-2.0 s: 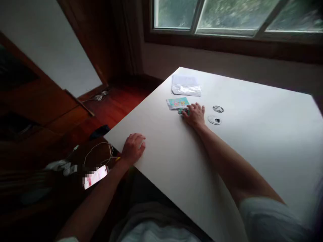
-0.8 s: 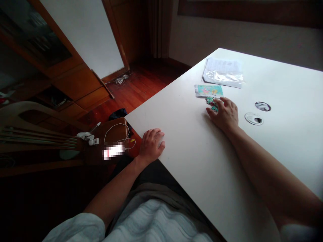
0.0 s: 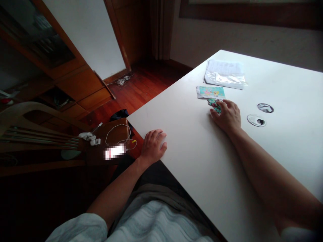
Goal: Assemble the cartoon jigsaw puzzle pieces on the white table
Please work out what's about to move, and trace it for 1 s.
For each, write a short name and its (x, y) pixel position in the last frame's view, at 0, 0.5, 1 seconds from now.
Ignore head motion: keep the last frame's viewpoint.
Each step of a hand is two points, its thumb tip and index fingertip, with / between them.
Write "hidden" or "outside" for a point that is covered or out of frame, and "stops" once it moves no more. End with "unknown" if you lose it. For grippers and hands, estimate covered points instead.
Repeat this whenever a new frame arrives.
pile of colorful jigsaw pieces: (215, 105) (215, 105) (226, 101)
left hand: (166, 143)/(167, 136) (172, 145)/(173, 138) (229, 149)/(224, 149)
right hand: (212, 110)/(217, 102) (213, 110)/(218, 102) (227, 103)/(228, 98)

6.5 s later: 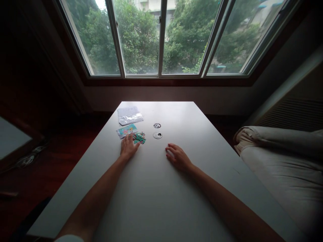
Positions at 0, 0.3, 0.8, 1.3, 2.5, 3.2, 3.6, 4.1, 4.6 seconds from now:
left hand: (139, 142)/(133, 133) (138, 145)/(134, 135) (150, 157)/(153, 150) (150, 157)/(151, 147) (155, 158)/(155, 146) (155, 157)/(154, 145) (155, 157)/(154, 145) (133, 136)/(132, 133) (141, 136)/(139, 130)

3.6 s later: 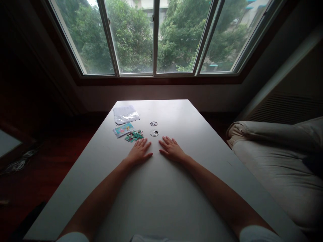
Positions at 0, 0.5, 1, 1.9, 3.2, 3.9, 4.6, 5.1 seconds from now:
pile of colorful jigsaw pieces: (134, 136) (136, 135) (138, 134) (143, 135) (158, 145) (154, 145) stops
turquoise cartoon puzzle packet: (124, 130) (124, 130) (124, 130) (124, 130) (124, 130) (132, 132) (134, 138) (134, 138)
left hand: (152, 155)/(152, 143) (131, 135)/(130, 132) (138, 135)/(136, 129) (146, 137)/(146, 130) (157, 141)/(157, 135) (136, 135)/(133, 132) (149, 146)/(149, 141) (149, 146)/(149, 144)
right hand: (160, 151)/(159, 141) (162, 147)/(160, 144) (161, 145)/(158, 142) (163, 142)/(161, 141) (164, 142)/(162, 141) (162, 142)/(160, 139) (153, 149)/(150, 143) (153, 147)/(150, 144)

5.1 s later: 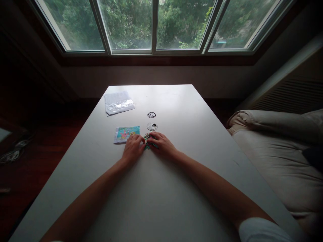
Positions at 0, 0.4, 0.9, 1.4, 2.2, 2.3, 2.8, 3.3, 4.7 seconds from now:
left hand: (145, 144)/(145, 143) (145, 144)/(145, 143) (146, 145)/(146, 143) (144, 143)/(144, 145) (144, 143)/(145, 146) (145, 143)/(145, 145) (147, 145)/(147, 146) (147, 144)/(146, 147) (148, 150)/(151, 144)
right hand: (150, 146)/(147, 141) (151, 145)/(147, 142) (151, 146)/(147, 142) (151, 148)/(147, 143) (149, 146)/(149, 147) (149, 146)/(149, 147) (149, 146)/(149, 146) (149, 145)/(149, 146) (163, 136)/(160, 136)

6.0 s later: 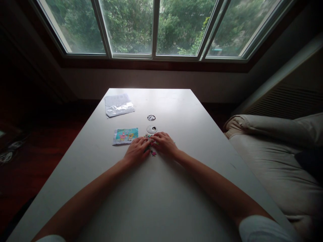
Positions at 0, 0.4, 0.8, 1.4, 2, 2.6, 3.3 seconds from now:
left hand: (150, 151)/(153, 144) (146, 151)/(149, 144) (147, 153)/(151, 147) (138, 146)/(139, 141) (142, 154)/(145, 146) (145, 158)/(150, 152) (143, 154)/(146, 152)
right hand: (153, 144)/(150, 139) (155, 143)/(154, 143) (155, 145)/(153, 142) (149, 141)/(147, 138) (147, 136)/(147, 135) (154, 144)/(152, 144) (156, 140)/(154, 141)

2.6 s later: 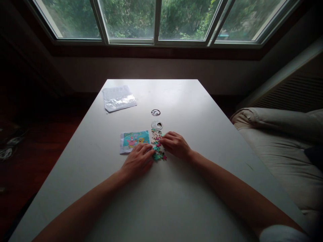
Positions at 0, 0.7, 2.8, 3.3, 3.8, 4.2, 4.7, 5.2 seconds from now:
pile of colorful jigsaw pieces: (158, 147) (159, 147) (165, 145) (158, 148) (161, 146) stops
left hand: (152, 160)/(157, 152) (149, 156)/(153, 152) (156, 142)/(158, 135) (151, 139)/(154, 134) (152, 141)/(153, 139) (152, 141)/(153, 142) (152, 147)/(155, 145) (155, 144)/(155, 145)

